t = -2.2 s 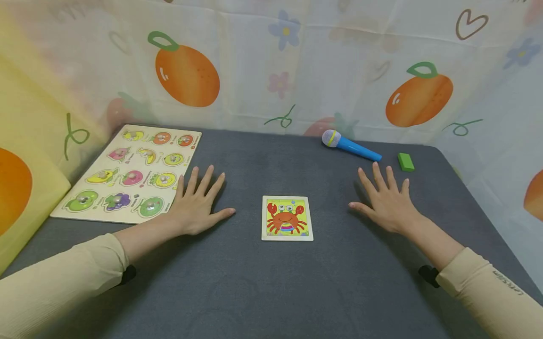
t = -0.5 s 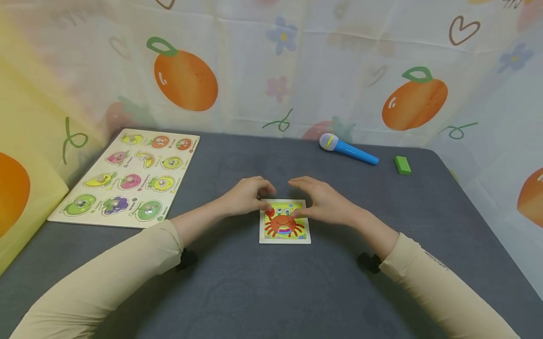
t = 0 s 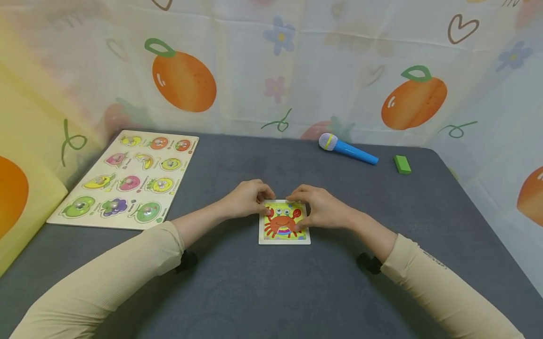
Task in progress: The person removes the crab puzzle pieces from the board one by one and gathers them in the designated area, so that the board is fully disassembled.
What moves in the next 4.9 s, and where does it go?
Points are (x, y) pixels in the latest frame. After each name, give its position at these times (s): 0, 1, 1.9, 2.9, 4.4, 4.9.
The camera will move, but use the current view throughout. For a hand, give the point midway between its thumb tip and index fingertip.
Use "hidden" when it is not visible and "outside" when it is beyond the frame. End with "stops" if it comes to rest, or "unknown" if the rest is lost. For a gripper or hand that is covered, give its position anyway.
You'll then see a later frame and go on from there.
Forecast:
right hand: (284, 214) (284, 218) (277, 209) (267, 209) stops

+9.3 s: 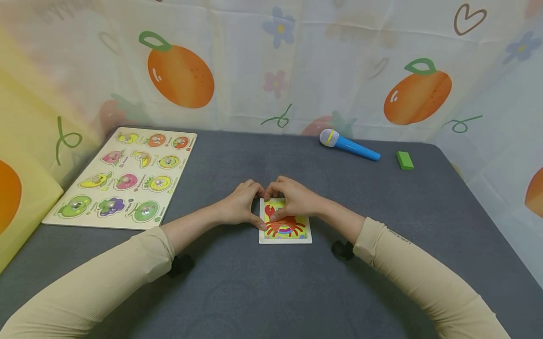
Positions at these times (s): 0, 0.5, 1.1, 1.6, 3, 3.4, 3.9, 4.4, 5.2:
yellow jigsaw piece with red crab claw: (269, 208) (269, 208) (270, 207) (271, 206) (289, 185) (313, 171) (329, 175) (337, 180) (335, 184)
right hand: (263, 210) (263, 209) (263, 208) (265, 201) (283, 178) (307, 164) (323, 168) (331, 174) (330, 178)

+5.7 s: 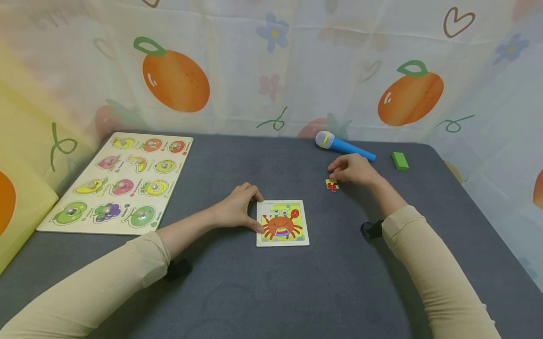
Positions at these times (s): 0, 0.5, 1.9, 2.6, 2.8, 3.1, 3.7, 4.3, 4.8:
right hand: (323, 173) (302, 173) (272, 208) stops

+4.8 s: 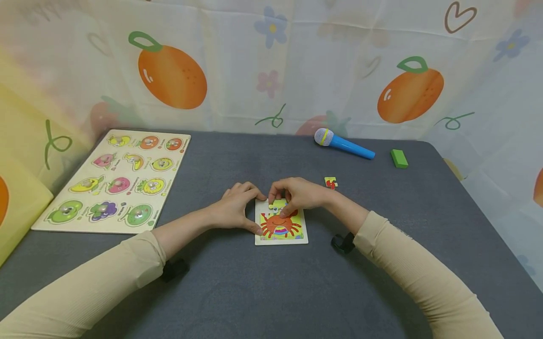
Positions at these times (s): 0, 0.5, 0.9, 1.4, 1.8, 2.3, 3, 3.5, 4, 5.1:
right hand: (270, 209) (269, 202) (272, 201) stops

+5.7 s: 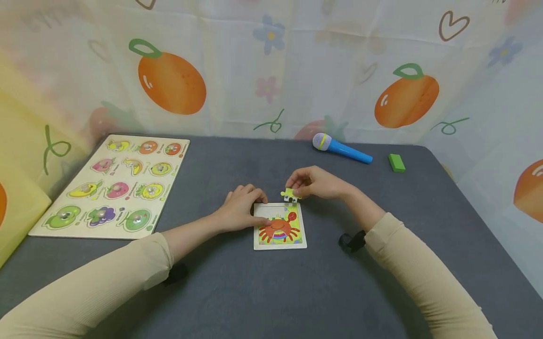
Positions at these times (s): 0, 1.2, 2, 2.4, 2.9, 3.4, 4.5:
yellow jigsaw piece with crab eyes: (290, 195) (347, 182) stops
right hand: (285, 190) (339, 177) (338, 180) (338, 180) (333, 168) (313, 174) (283, 208)

